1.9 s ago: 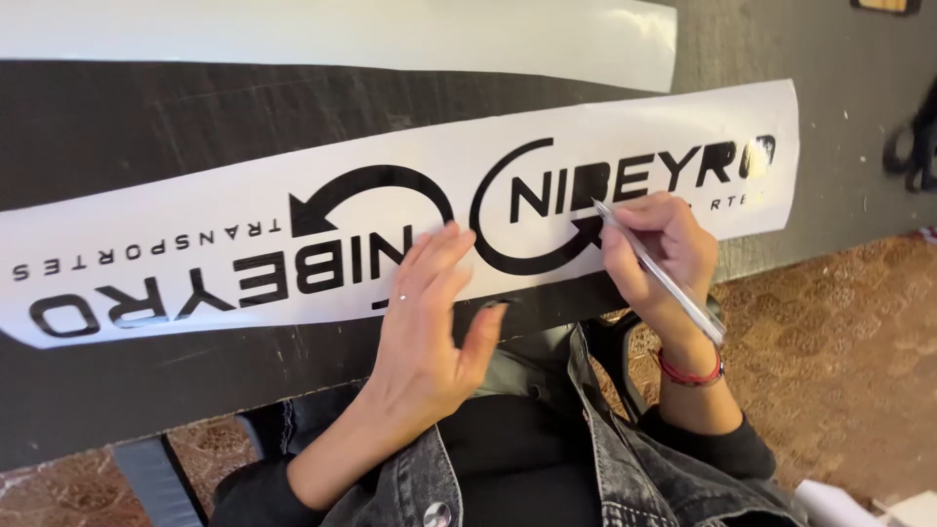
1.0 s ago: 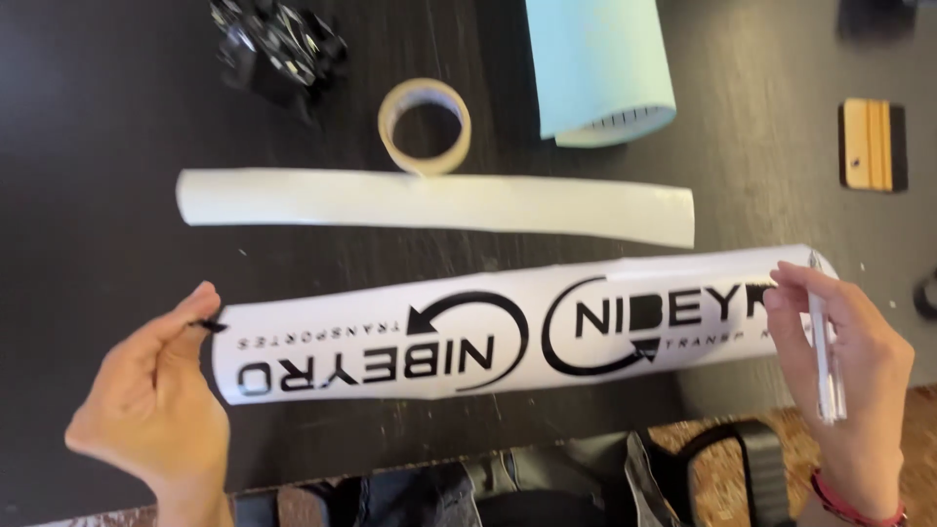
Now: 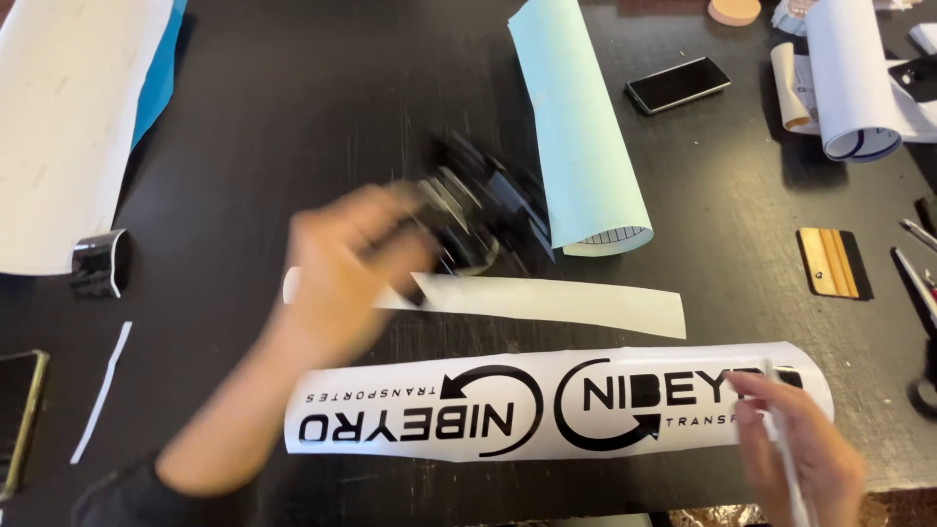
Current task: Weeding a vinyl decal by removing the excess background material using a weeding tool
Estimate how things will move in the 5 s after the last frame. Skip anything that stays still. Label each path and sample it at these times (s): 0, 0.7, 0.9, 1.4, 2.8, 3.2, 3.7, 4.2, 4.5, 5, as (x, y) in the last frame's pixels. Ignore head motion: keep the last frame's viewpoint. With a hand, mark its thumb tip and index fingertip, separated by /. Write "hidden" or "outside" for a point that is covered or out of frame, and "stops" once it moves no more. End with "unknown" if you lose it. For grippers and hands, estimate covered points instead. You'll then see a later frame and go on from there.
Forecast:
white weeding pen: (785, 446) outside outside outside (918, 419) (889, 415) outside outside outside outside
crumpled black vinyl wad: (476, 212) (884, 355) (840, 360) (813, 364) (828, 428) (816, 443) outside (913, 390) (885, 408) outside
small black vinyl scrap: (414, 296) (636, 356) (682, 331) hidden hidden hidden hidden hidden hidden hidden
left hand: (420, 246)/(439, 211) (623, 366)/(602, 290) (708, 386)/(685, 324) (722, 376)/(727, 391) (818, 422)/(843, 415) (832, 429)/(830, 418) (722, 384)/(727, 377) (747, 399)/(772, 389) (759, 407)/(754, 408) (690, 407)/(633, 282)
right hand: (735, 406)/(735, 374) (898, 376)/(933, 381) (862, 379)/(908, 383) (834, 388)/(871, 375) (812, 393)/(803, 379) (779, 407)/(767, 386) outside outside (930, 450)/outside outside

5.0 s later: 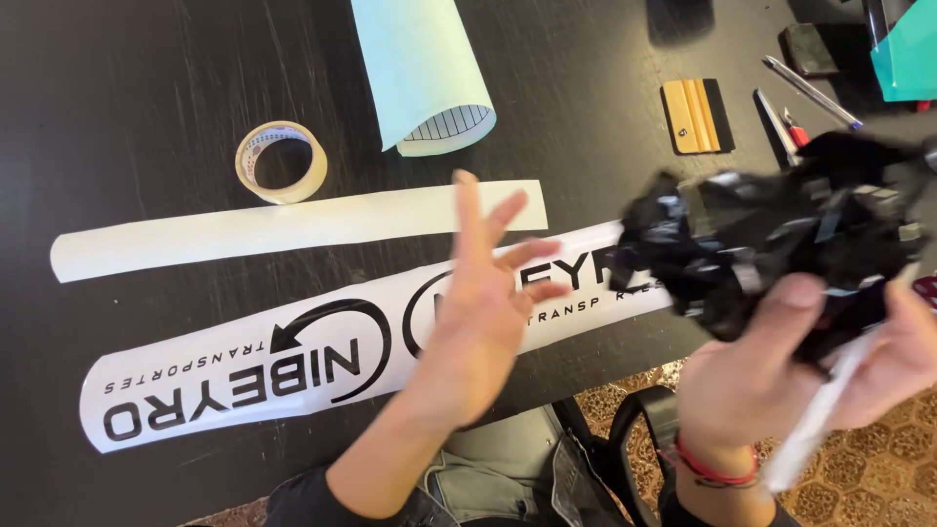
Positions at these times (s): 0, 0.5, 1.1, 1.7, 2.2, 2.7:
white weeding pen: (834, 388) (857, 361) (782, 371) (826, 360) (740, 402) (721, 315)
crumpled black vinyl wad: (776, 242) (743, 221) (675, 231) (720, 216) (676, 248) (623, 237)
left hand: (532, 301)/(466, 171) (446, 245)/(552, 247) (538, 294)/(549, 290) (511, 287)/(510, 213) (552, 320)/(509, 217) (504, 295)/(451, 222)
right hand: (818, 282)/(874, 276) (805, 245)/(828, 250) (709, 265)/(762, 261) (755, 246)/(806, 247) (698, 288)/(764, 292) (667, 273)/(740, 226)

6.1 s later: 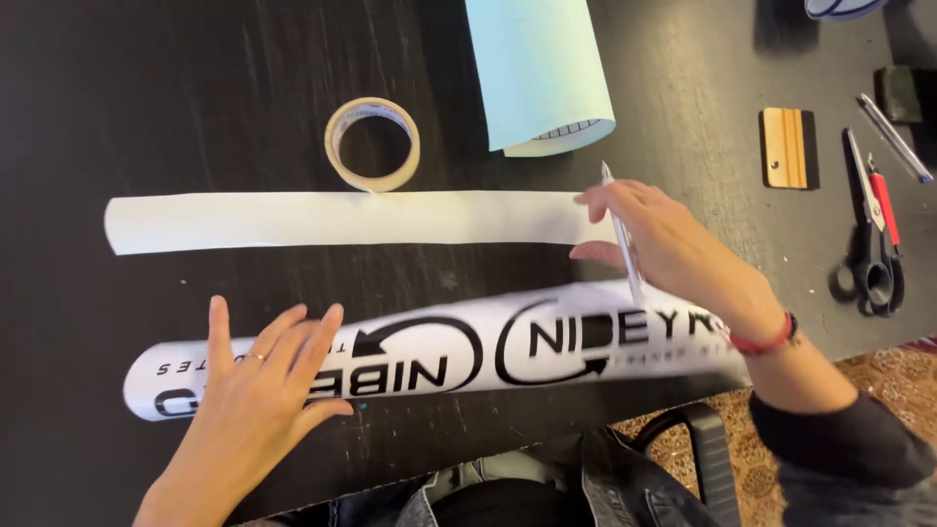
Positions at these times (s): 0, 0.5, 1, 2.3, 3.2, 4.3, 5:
white weeding pen: (622, 234) (602, 253) (646, 318) (631, 440) (764, 363) (431, 460) (402, 448)
white sheet with black NIBEYRO logos: (468, 348) (239, 230) (4, 109) hidden hidden hidden hidden
long white vinyl strip: (366, 218) (345, 219) (383, 245) (512, 330) (508, 335) (477, 346) (477, 346)
right hand: (579, 258)/(591, 219) (570, 256)/(588, 245) (615, 297)/(633, 315) (596, 434)/(591, 393) (747, 319)/(749, 310) (397, 436)/(389, 428) (367, 418)/(371, 425)

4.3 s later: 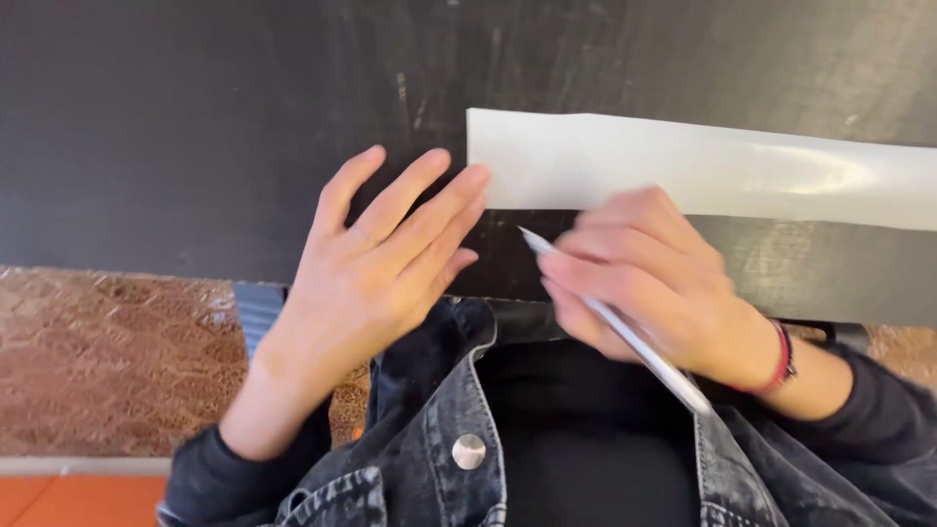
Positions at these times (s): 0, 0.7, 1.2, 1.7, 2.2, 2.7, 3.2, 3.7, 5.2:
white weeding pen: (615, 322) (571, 290) (564, 288) (567, 272) (633, 287) (616, 197) (578, 194) (568, 202) (662, 272)
white excess vinyl film: hidden hidden hidden (495, 176) (514, 167) (518, 168) (519, 167) (518, 170) (588, 204)
left hand: (474, 236)/(478, 196) (462, 217)/(479, 191) (430, 203)/(475, 187) (475, 218)/(468, 200) (479, 227)/(477, 205) (488, 229)/(473, 219) (486, 218)/(475, 179) (509, 237)/(497, 153) (548, 218)/(553, 142)
right hand: (559, 269)/(561, 258) (519, 229)/(533, 245) (515, 226)/(531, 237) (529, 204)/(543, 216) (570, 221)/(587, 225) (541, 149)/(567, 131) (526, 142)/(553, 143) (535, 150)/(548, 146) (629, 224)/(647, 215)

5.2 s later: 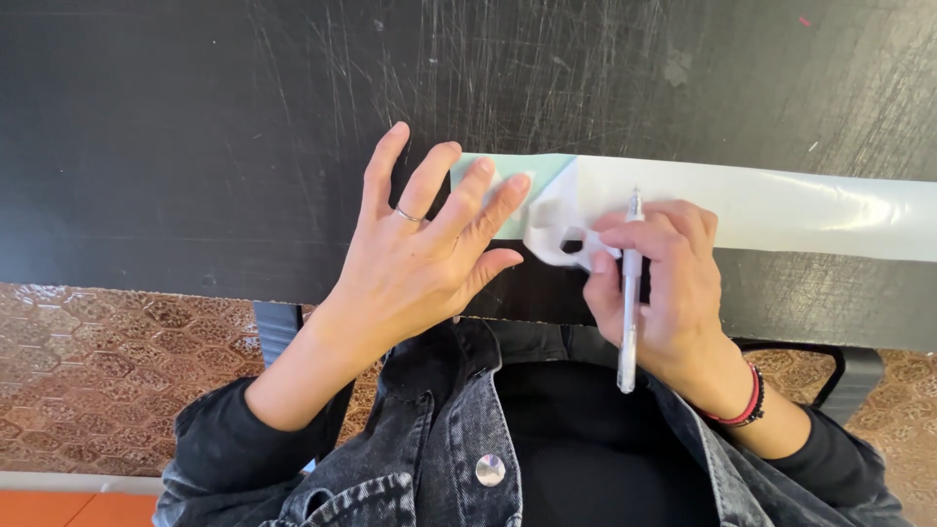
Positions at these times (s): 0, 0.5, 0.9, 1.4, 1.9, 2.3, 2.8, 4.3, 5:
white weeding pen: (631, 290) (672, 261) (670, 243) (681, 191) (724, 257) (677, 264) (675, 261) (818, 275) (829, 280)
long white vinyl strip: (725, 206) (725, 206) (725, 206) (821, 203) (813, 186) (803, 191) (805, 193) (742, 176) (763, 177)
white excess vinyl film: (559, 227) (582, 227) (582, 216) (597, 177) (621, 210) (615, 223) (611, 222) (678, 229) (705, 231)
left hand: (526, 241)/(520, 173) (537, 262)/(544, 181) (537, 284)/(538, 201) (541, 282)/(538, 204) (541, 281)/(534, 201) (556, 298)/(549, 177) (567, 300)/(565, 175) (574, 207)/(563, 194) (603, 306)/(599, 179)
right hand: (600, 246)/(614, 237) (630, 221)/(660, 202) (625, 198)/(658, 192) (629, 149)/(660, 143) (675, 214)/(701, 197) (647, 234)/(667, 222) (646, 229)/(671, 218) (770, 232)/(826, 223) (792, 245)/(837, 226)

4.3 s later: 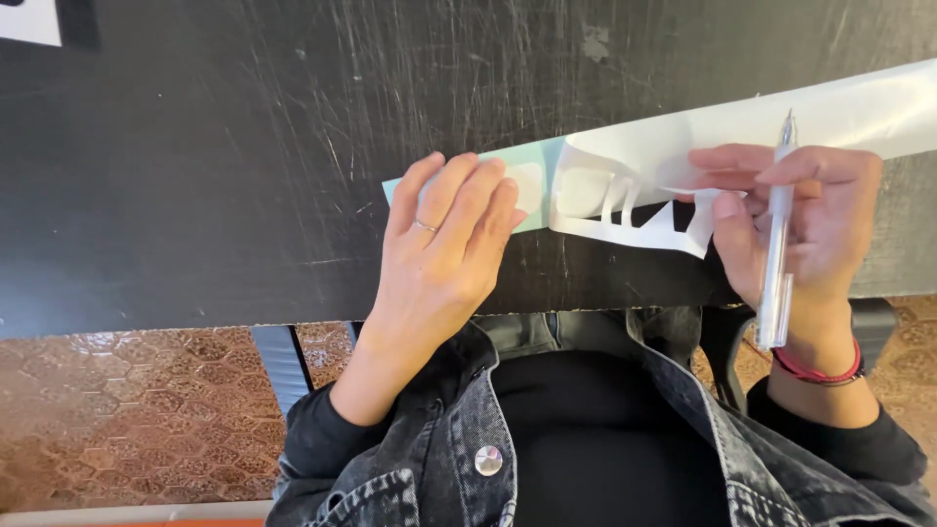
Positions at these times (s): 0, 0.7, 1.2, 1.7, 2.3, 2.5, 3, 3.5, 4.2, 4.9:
white weeding pen: (779, 231) (795, 235) (840, 295) (812, 346) (912, 313) (917, 298) outside outside outside outside
long white vinyl strip: (688, 142) (710, 140) (724, 142) (736, 126) (730, 130) (728, 129) (726, 163) (739, 166) stops
white excess vinyl film: (632, 205) (661, 203) (684, 224) (663, 252) (709, 230) (712, 225) (762, 167) (728, 76) (741, 86) (745, 60)
left hand: (518, 199)/(506, 188) (558, 292)/(542, 168) (570, 240)/(543, 165) (562, 191)/(583, 143) (561, 193)/(585, 144) (562, 193)/(585, 144) (571, 202)/(597, 164) (569, 208)/(595, 164) (570, 198)/(598, 175) (585, 203)/(596, 214)
right hand: (726, 194)/(778, 178) (756, 205)/(792, 179) (793, 238)/(790, 261) (759, 287)/(770, 305) (829, 269)/(870, 251) (836, 274)/(887, 234) (908, 157)/outside outside (879, 9)/outside outside

